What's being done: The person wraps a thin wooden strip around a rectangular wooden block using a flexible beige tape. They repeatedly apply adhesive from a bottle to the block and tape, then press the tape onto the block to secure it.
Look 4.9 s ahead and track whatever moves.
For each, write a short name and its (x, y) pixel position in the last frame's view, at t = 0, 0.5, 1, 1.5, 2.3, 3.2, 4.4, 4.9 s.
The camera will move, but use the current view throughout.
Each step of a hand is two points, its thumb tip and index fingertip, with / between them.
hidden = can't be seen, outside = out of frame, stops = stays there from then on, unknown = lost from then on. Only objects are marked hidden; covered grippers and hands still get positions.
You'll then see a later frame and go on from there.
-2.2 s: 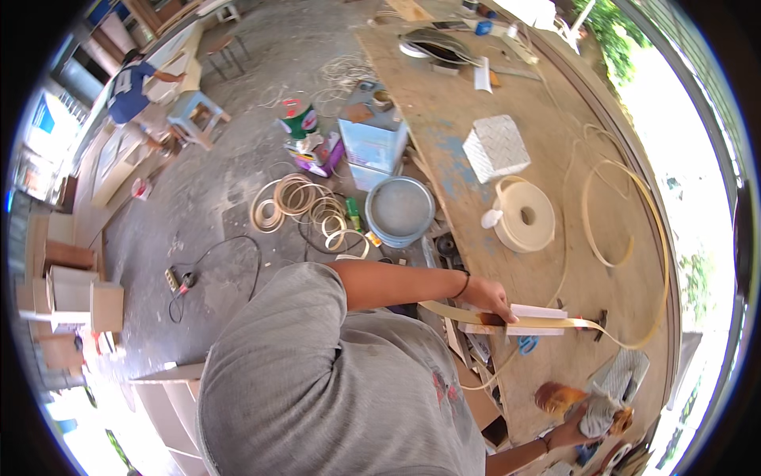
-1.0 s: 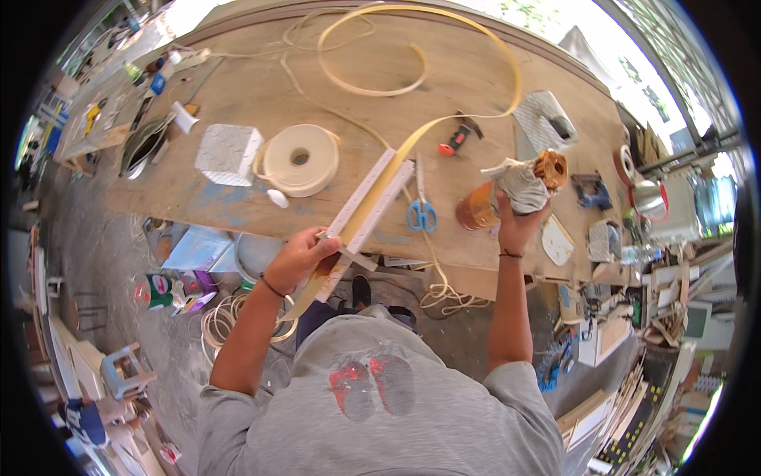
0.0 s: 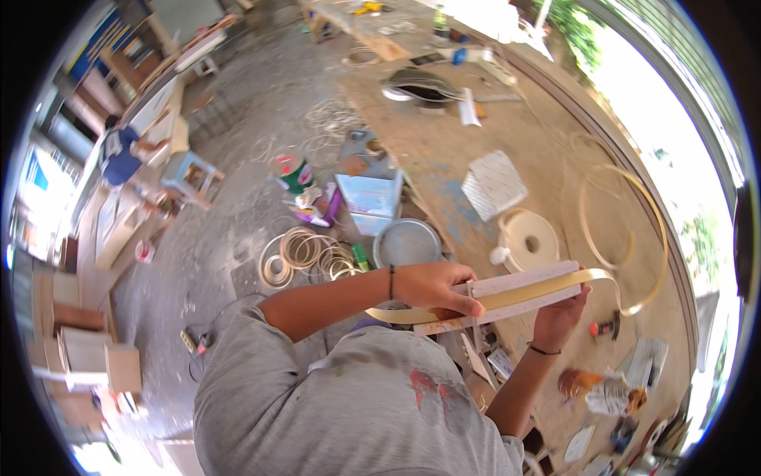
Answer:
white wooden guide block with metal blade: (505, 297) (473, 295) (469, 283) (526, 280) (481, 304) (538, 279) (536, 274) (537, 281)
long beige edge banding strip: (541, 288) (515, 281) (513, 271) (562, 266) (541, 285) (576, 267) stops
left hand: (478, 314)/(475, 299) (425, 321)/(427, 297) (422, 304)/(431, 286) (498, 302)/(490, 283) (428, 321)/(439, 293) (510, 293)/(507, 282) (505, 286)/(500, 273) (490, 293)/(493, 281)
right hand: (590, 294)/(578, 268) (597, 260)/(588, 246) (645, 264)/(622, 236) (614, 249)/(599, 221) (686, 252)/(683, 236) (622, 264)/(614, 239) (624, 272)/(610, 237) (636, 262)/(633, 248)

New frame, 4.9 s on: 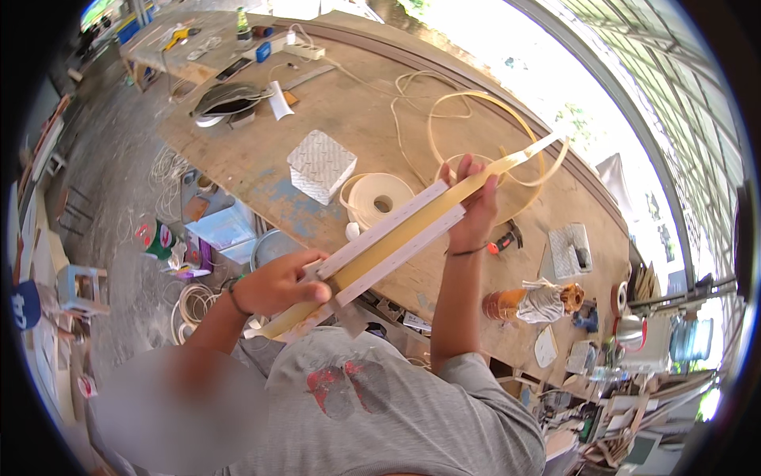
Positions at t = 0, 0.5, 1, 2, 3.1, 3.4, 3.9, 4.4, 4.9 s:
white wooden guide block with metal blade: (383, 250) (322, 266) (361, 231) (352, 239) (406, 200) (408, 192) (413, 194) (392, 219) (352, 266)
long beige edge banding strip: (422, 219) (362, 233) (395, 199) (387, 201) (437, 173) (448, 160) (447, 167) (428, 185) (396, 228)
left hand: (326, 292)/(336, 272) (272, 304)/(288, 279) (317, 263)/(329, 249) (296, 296)/(306, 262) (235, 286)/(230, 264) (223, 304)/(218, 282) (376, 235)/(373, 224) (350, 250)/(358, 247) (289, 310)/(309, 291)
right hand: (499, 176)/(487, 164) (540, 176)/(497, 154) (467, 170)/(439, 144) (491, 157)/(443, 135) (493, 137)/(461, 121) (497, 124)/(472, 113) (495, 139)/(471, 122) (479, 153)/(461, 141) (534, 128)/(526, 119)

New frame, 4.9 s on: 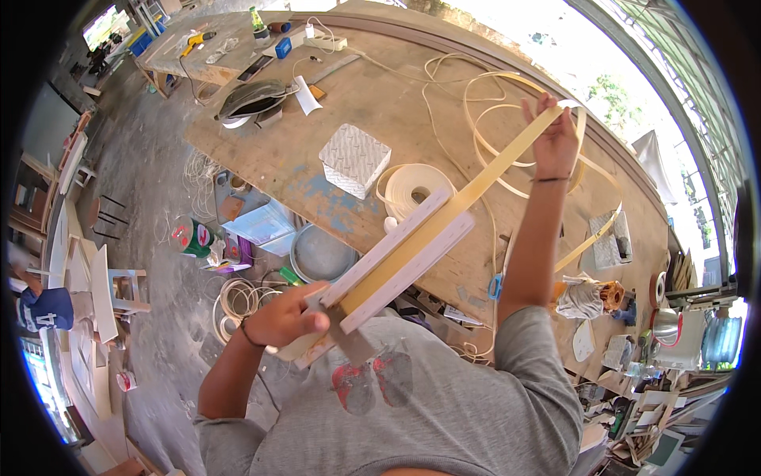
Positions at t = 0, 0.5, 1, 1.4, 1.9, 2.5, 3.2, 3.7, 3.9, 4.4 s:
white wooden guide block with metal blade: (386, 270) (404, 241) (436, 233) (360, 298) (432, 238) (368, 291) (414, 249) (337, 271) (394, 246) (363, 277)
long beige edge banding strip: (430, 228) (437, 197) (468, 195) (415, 260) (469, 204) (437, 245) (458, 218) (372, 240) (432, 217) (440, 229)
left hand: (322, 319)/(344, 295) (362, 278)/(372, 276) (394, 269)/(401, 276) (311, 330)/(333, 310) (390, 269)/(395, 271) (321, 321)/(343, 299) (363, 287)/(372, 278) (299, 305)/(321, 290) (339, 288)/(348, 270) (328, 307)/(348, 285)
right hand: (570, 112)/(561, 103) (515, 160)/(484, 147) (520, 156)/(501, 146) (605, 138)/(584, 123) (516, 180)/(492, 163) (622, 144)/(598, 127) (540, 176)/(520, 156) (598, 163)/(563, 145) (517, 178)/(483, 157) (587, 149)/(571, 129)

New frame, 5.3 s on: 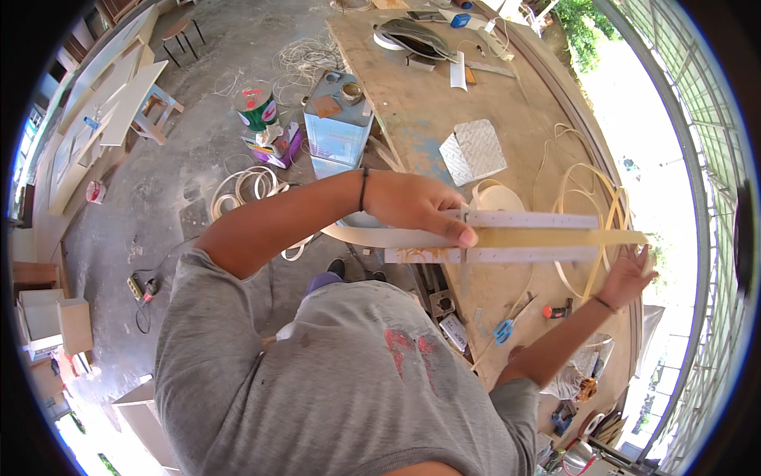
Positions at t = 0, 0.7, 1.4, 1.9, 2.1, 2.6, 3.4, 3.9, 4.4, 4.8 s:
white wooden guide block with metal blade: (502, 238) (521, 249) (509, 286) (473, 293) (470, 290) (505, 248) (504, 246) (523, 260) (562, 262) (548, 263)
long beige edge banding strip: (553, 238) (562, 241) (559, 286) (516, 303) (511, 301) (546, 237) (546, 243) (564, 252) (608, 257) (589, 261)
left hand: (469, 246)/(459, 235) (484, 269)/(474, 248) (445, 305)/(448, 278) (405, 309)/(414, 278) (413, 301)/(414, 274) (482, 255)/(467, 248) (472, 249)/(461, 244) (472, 242)/(454, 251) (293, 238)/(298, 207) (462, 239)/(461, 206)
right hand: (656, 268)/(647, 237) (613, 246)/(607, 225) (636, 293)/(634, 270) (660, 308)/(664, 292) (663, 308)/(660, 281) (593, 242)/(580, 217) (606, 265)/(583, 224) (611, 253)/(601, 230) (639, 277)/(633, 252) (633, 267)/(629, 249)

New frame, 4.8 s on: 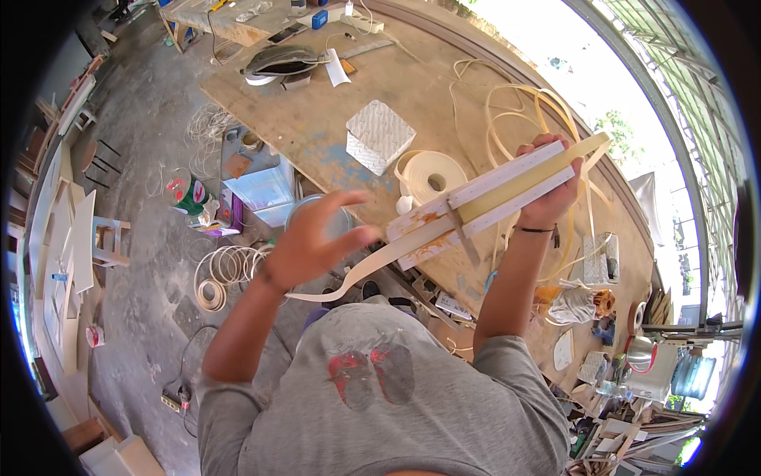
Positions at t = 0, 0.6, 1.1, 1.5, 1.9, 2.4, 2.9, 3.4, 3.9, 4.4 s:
white wooden guide block with metal blade: (487, 205) (483, 222) (397, 262) (457, 209) (461, 229) (418, 257) (425, 237) (423, 242) (426, 247) (456, 252)
long beige edge banding strip: (529, 180) (521, 201) (447, 238) (492, 186) (506, 205) (484, 227) (460, 207) (455, 216) (460, 225) (480, 230)
left hand: (368, 239)/(360, 205) (441, 259)/(436, 236) (352, 297)/(356, 267) (436, 225)/(407, 232) (429, 266)/(415, 241) (374, 304)/(373, 261) (392, 235)/(394, 247) (382, 314)/(366, 246) (380, 280)/(386, 253) (444, 277)/(439, 258)
right hand: (582, 160)/(565, 145) (568, 181)/(555, 164) (614, 174)/(599, 157) (541, 171)/(521, 148) (573, 179)/(560, 163) (609, 181)/(583, 155) (500, 215)/(456, 191) (483, 214)/(460, 202) (478, 228)/(454, 217) (555, 315)/(579, 312)

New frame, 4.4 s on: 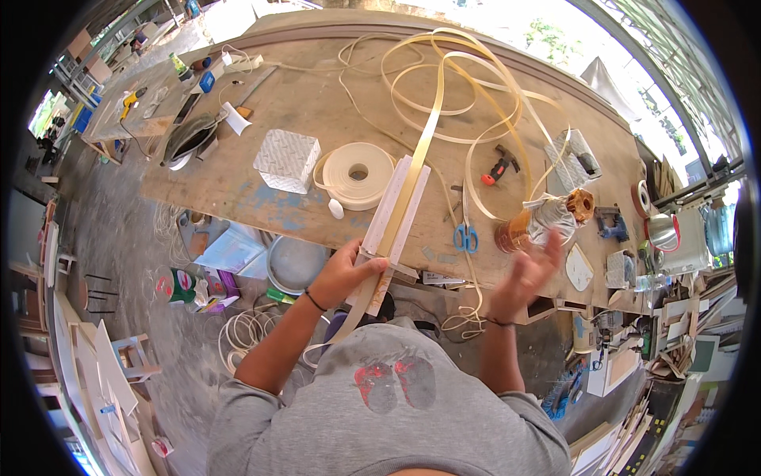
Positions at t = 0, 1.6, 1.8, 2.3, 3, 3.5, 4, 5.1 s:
white wooden guide block with metal blade: (390, 232) (417, 225) stops
long beige edge banding strip: (403, 200) (419, 187) (418, 190) (417, 189) (419, 191) stops
cloth-wrapped amber glue bottle: (547, 220) (476, 266) (473, 262) (470, 257) (469, 260) (469, 259) (470, 258) (472, 247)
left hand: (384, 262)/(380, 245) (396, 226)/(416, 234) (398, 224)/(417, 232) (402, 223)/(417, 230) (401, 223)/(420, 233) (403, 223)/(421, 233) (406, 221)/(427, 229) (406, 212)/(433, 220)
right hand: (520, 249)/(553, 232) (512, 296)/(479, 235) (513, 287)/(472, 230) (515, 279)/(470, 225) (515, 284)/(469, 227) (516, 283)/(468, 227) (516, 283)/(469, 226) (510, 279)/(476, 218)

